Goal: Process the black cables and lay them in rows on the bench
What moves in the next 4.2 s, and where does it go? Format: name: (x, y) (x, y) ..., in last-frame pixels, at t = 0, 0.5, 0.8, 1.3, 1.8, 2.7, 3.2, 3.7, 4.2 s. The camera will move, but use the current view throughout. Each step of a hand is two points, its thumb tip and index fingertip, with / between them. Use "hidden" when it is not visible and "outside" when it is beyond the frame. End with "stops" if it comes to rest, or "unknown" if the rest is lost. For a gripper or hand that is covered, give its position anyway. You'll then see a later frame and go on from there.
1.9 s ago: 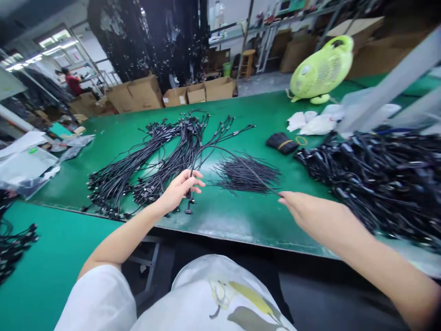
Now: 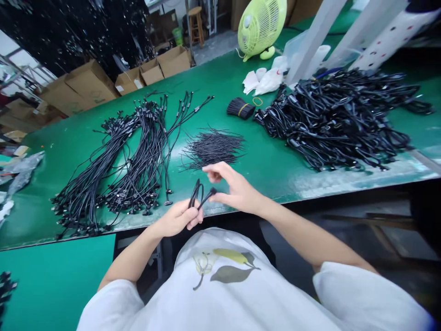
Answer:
black cable: (199, 193) (200, 183) (189, 178) (189, 191) (199, 189) (207, 198) (215, 224) (206, 201) (201, 189)
left hand: (199, 208)/(202, 220) (194, 196)/(199, 210) (176, 182)/(180, 198) (178, 182)/(185, 192) (196, 192)/(201, 201) (204, 200)/(211, 212) (214, 225)/(208, 229) (207, 201)/(202, 212) (196, 191)/(197, 200)
right hand: (206, 198)/(204, 189) (203, 181)/(199, 185) (197, 206)/(196, 189) (193, 205)/(195, 202) (209, 172)/(201, 184) (217, 155)/(204, 176) (218, 225)/(223, 229) (213, 200)/(215, 202) (207, 177)/(209, 177)

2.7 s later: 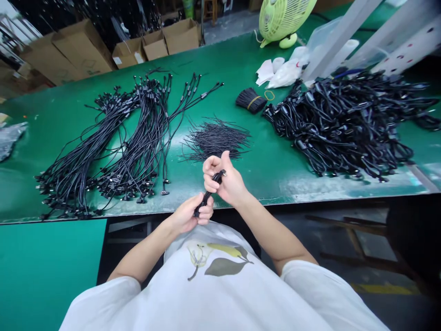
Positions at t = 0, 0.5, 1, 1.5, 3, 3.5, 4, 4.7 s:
black cable: (208, 193) (211, 218) (204, 195) (200, 181) hidden (183, 164) (183, 182) (212, 172)
left hand: (204, 194)/(210, 207) (210, 220)/(204, 223) (205, 195)/(199, 205) (195, 183)/(195, 192) unknown
right hand: (227, 149)/(208, 169) (214, 220)/(219, 224) (212, 195)/(213, 196) (207, 170)/(209, 170) unknown

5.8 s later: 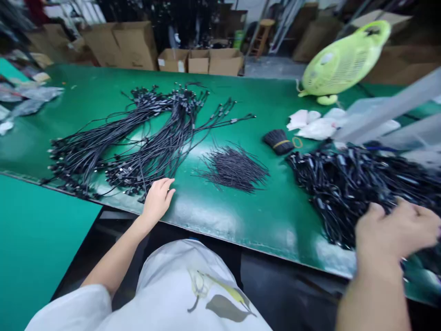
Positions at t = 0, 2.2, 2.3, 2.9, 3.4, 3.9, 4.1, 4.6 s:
black cable: hidden (196, 138) (202, 186) (185, 167) (209, 203) (210, 197) (202, 211) (217, 212)
left hand: (174, 190)/(176, 180) (151, 185)/(165, 192) (175, 192)/(187, 192) (144, 170)/(156, 166) (205, 213)/(204, 223) (203, 208)/(202, 217) (211, 226)/(205, 232) (211, 226)/(213, 234)

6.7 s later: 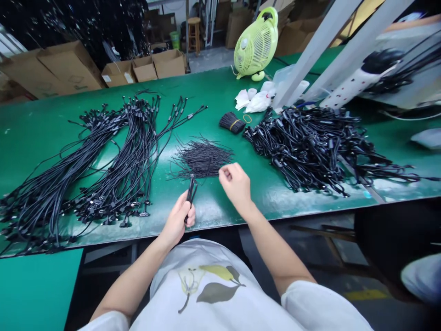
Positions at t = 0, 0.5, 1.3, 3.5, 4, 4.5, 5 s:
black cable: (189, 198) (192, 183) (169, 193) (208, 204) (210, 204) (198, 201) (196, 223)
black twist tie: (219, 173) (191, 209) (178, 182) hidden hidden hidden hidden
left hand: (193, 200)/(195, 192) (196, 188)/(198, 192) (172, 198)/(176, 198) unknown
right hand: (221, 173)/(219, 176) (201, 193)/(201, 196) (188, 186)/(183, 185) (187, 223)/(194, 223) (193, 219)/(199, 221) (201, 201)/(202, 205) (202, 221)/(201, 222)

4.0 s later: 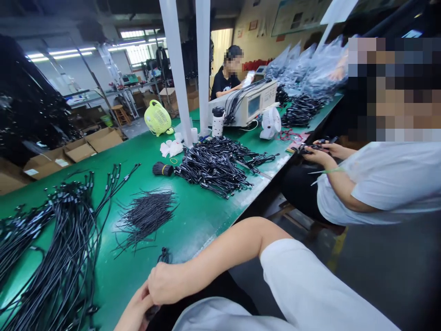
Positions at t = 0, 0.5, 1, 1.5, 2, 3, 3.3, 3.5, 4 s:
black cable: (163, 259) (146, 266) (146, 298) (150, 256) (152, 262) (224, 160) hidden hidden hidden
right hand: (151, 293)/(159, 291) (149, 263)/(153, 268) (157, 289)/(158, 290) (153, 261)/(157, 272) (156, 268)/(154, 268) (220, 163)/(229, 156) (222, 145)/(225, 142) (211, 153)/(212, 148) (197, 181)/(195, 185)

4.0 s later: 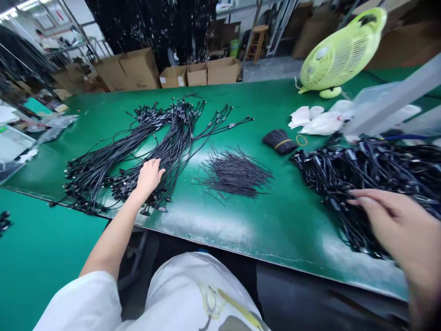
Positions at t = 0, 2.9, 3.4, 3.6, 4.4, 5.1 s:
black cable: hidden (226, 234) (218, 217) (218, 222) (218, 237) (216, 242)
left hand: (164, 170)/(163, 165) (219, 227)/(223, 225) (210, 224)/(214, 247) (213, 228)/(211, 240) (221, 242)/(215, 252) (215, 241)/(209, 250)
right hand: (369, 200)/(347, 198) (227, 276)/(238, 278) (231, 212)/(227, 223) (225, 214)/(218, 215) (227, 237)/(220, 229) (219, 247)/(220, 240)

